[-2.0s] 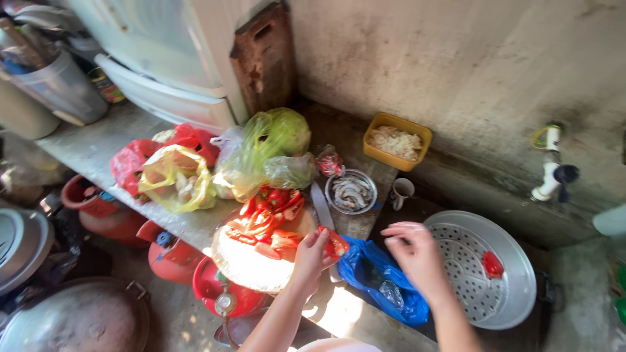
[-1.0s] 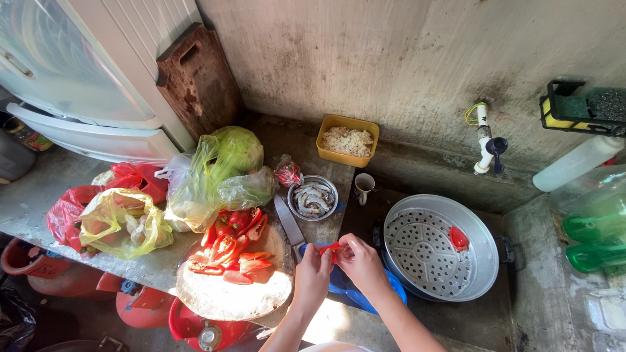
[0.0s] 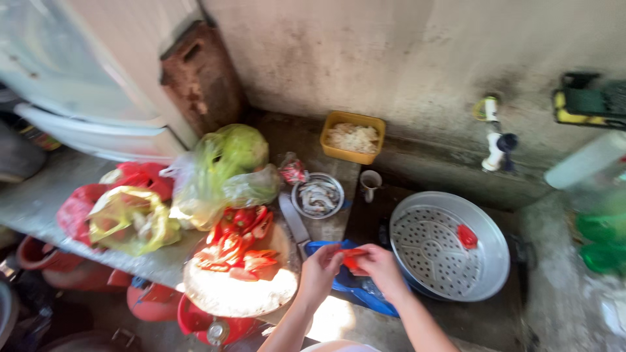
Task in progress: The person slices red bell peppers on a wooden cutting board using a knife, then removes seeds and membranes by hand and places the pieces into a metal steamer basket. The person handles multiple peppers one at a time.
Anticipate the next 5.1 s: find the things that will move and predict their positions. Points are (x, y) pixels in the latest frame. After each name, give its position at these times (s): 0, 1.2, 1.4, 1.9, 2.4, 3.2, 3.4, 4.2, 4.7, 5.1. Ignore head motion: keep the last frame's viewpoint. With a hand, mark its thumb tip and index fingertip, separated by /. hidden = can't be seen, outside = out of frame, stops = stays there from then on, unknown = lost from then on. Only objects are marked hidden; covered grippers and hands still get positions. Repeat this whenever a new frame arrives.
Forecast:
red bell pepper piece: (352, 257) (447, 222) stops
red bell pepper piece: (259, 263) (319, 239) (324, 238) (327, 235) (322, 242) (356, 252) (356, 265) (365, 268) (374, 262) (438, 239)
orange-red bell pepper piece: (261, 254) (261, 254) (261, 254) (261, 254) (261, 254) (261, 254) (261, 254) (261, 254) (261, 254) (286, 247)
blue plastic bag: (360, 281) (360, 281) (360, 281) (360, 281) (360, 281) (360, 272) (364, 267) (362, 273) stops
left hand: (336, 253)/(333, 245) (321, 240)/(324, 239) (324, 241)/(326, 243) (323, 239)/(322, 242) (314, 239)/(318, 242) (349, 257)/(346, 249) (348, 265)/(346, 251) (355, 268)/(359, 259) (348, 264)/(346, 250) (260, 255)/(258, 247)
right hand: (363, 254)/(359, 251) (328, 250)/(331, 240) (331, 243)/(335, 235) (333, 239)/(341, 235) (343, 242)/(342, 243) (367, 279)/(363, 273) (376, 274)/(378, 253) (371, 252)/(357, 250) (377, 266)/(372, 264) (381, 255)/(374, 252)

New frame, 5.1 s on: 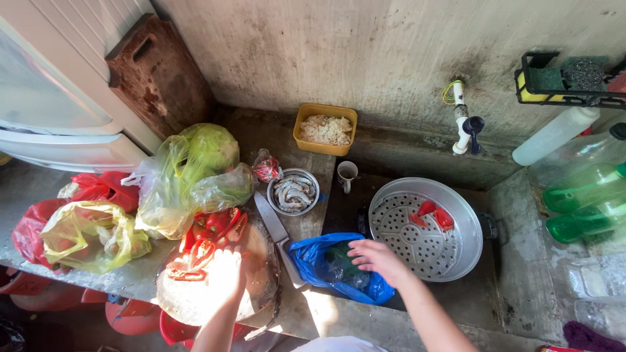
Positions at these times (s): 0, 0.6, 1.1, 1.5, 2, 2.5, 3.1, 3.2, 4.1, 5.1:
orange-red bell pepper piece: (258, 252) (299, 237) (310, 238) (312, 245) (301, 247) (309, 244) (302, 242) (300, 242) (421, 235) (421, 235)
red bell pepper piece: (219, 280) (219, 280) (219, 280) (219, 280) (219, 280) (219, 280) (219, 280) (219, 280) (218, 282) (298, 242)
left hand: (237, 261)/(234, 252) (289, 233)/(290, 232) (299, 247)/(300, 239) (301, 246)/(300, 238) (292, 248)/(295, 240) (301, 249)/(302, 237) (289, 245)/(292, 237) (290, 247)/(294, 239) (199, 278)/(197, 278) (291, 249)/(295, 238)
right hand: (360, 249)/(353, 246) (302, 242)/(300, 232) (304, 244)/(313, 241) (319, 244)/(319, 243) (322, 258)/(322, 252) (308, 251)/(313, 247) (341, 261)/(343, 259) (340, 256)/(343, 255) (329, 259)/(322, 256) (299, 249)/(299, 241)

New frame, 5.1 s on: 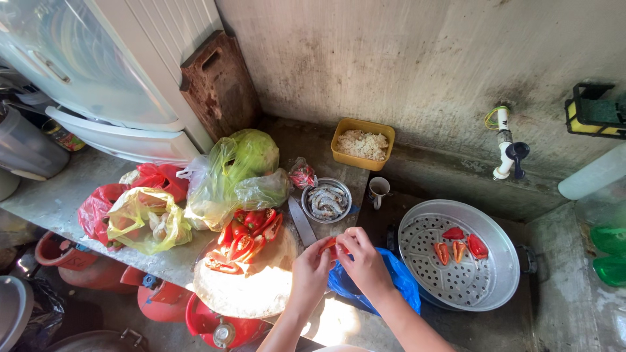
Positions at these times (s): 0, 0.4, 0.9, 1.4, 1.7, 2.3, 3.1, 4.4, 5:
red bell pepper piece: (333, 245) (338, 247) (336, 254) (327, 259) (339, 259) (350, 257) (370, 264) (453, 246) (453, 246)
red bell pepper half: (241, 246) (241, 246) (241, 246) (241, 246) (241, 246) (241, 246) (241, 246) (324, 258) (338, 257)
left hand: (328, 250)/(333, 240) (330, 256)/(332, 240) (324, 254)/(326, 243) (318, 259)/(319, 247) (329, 256)/(330, 245) (340, 256)/(342, 244) (326, 256)/(325, 240) (314, 252)/(318, 247) (332, 251)/(330, 253)
right hand: (338, 250)/(339, 242) (341, 252)/(346, 239) (345, 253)/(336, 248) (362, 272)/(363, 257) (349, 265)/(350, 259) (346, 260)/(350, 257) (379, 265)/(372, 259) (323, 260)/(325, 251) (335, 268)/(334, 251)

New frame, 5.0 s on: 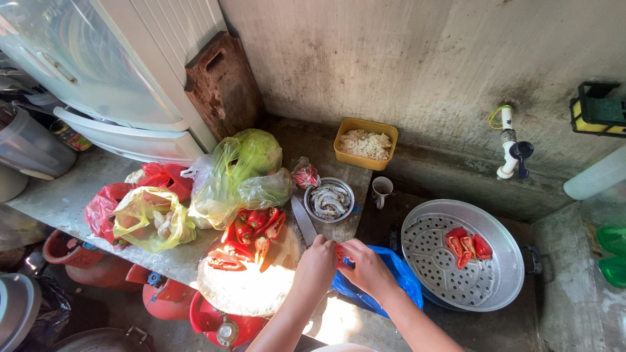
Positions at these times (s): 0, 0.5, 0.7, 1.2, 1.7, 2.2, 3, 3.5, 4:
red bell pepper half: (340, 255) (347, 254) (347, 253) (350, 253) (332, 252) (349, 255) (336, 258) (346, 251) (380, 277)
left hand: (334, 250)/(332, 252) (337, 248)/(340, 243) (338, 247)/(340, 245) (339, 249)/(342, 243) (318, 249)/(319, 242) (339, 254)/(340, 246) (328, 249)/(331, 244) (337, 246)/(339, 238) (367, 283)/(377, 273)
right hand: (337, 267)/(336, 250) (339, 262)/(341, 249) (339, 262)/(342, 249) (342, 261)/(346, 250) (365, 276)/(368, 267) (353, 254)/(347, 252) (367, 275)/(363, 280) (362, 259)/(357, 260) (401, 259)/(379, 269)

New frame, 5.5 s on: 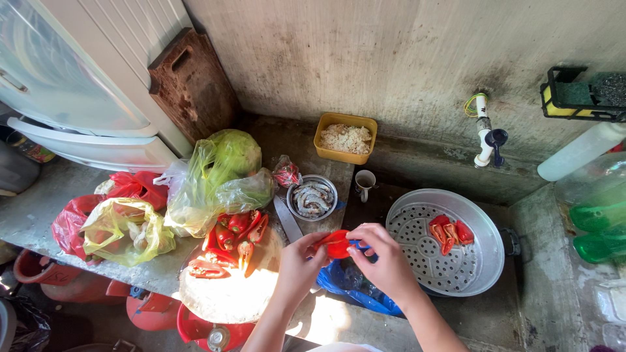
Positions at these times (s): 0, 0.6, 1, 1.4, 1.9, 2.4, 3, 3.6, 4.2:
red bell pepper half: (335, 244) (334, 247) (331, 245) (337, 252) (327, 242) (360, 266) (432, 233) stops
orange-red bell pepper half: (246, 254) (246, 254) (246, 254) (246, 254) (246, 254) (246, 254) (235, 261) (299, 255) (329, 251)
left hand: (325, 247)/(329, 234) (327, 250)/(329, 235) (315, 247)/(320, 236) (324, 251)/(330, 240) (313, 246)/(319, 235) (349, 263)/(354, 252) (240, 278)/(233, 267) (292, 268)/(294, 261) (322, 261)/(319, 253)
right hand: (353, 253)/(352, 240) (339, 256)/(343, 245) (364, 282)/(364, 280) (336, 254)/(339, 247) (361, 268)/(361, 266) (376, 271)/(372, 260) (381, 251)/(373, 247) (302, 261)/(309, 244) (331, 251)/(337, 243)

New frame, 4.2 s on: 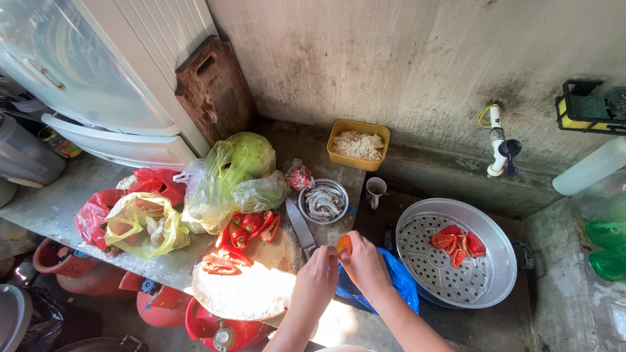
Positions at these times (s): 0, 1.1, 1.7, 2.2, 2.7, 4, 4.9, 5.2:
orange-red bell pepper half: (343, 244) (354, 244) (346, 245) (398, 245) (434, 245) hidden hidden hidden
red bell pepper piece: (216, 261) (216, 261) (216, 261) (216, 261) hidden (342, 247) (340, 248) (344, 251)
left hand: (334, 259)/(331, 251) (336, 256)/(339, 244) (330, 253)/(330, 239) (358, 281)/(372, 265) (257, 261)/(245, 246) (339, 246)/(341, 239) (331, 245)/(338, 241) (330, 247)/(338, 250)
right hand: (342, 250)/(348, 243) (343, 259)/(348, 255) (380, 273)/(382, 272) (386, 249)/(366, 250) (436, 256)/(434, 260) (346, 251)/(350, 246) (345, 252)/(354, 251) (359, 254)/(359, 254)

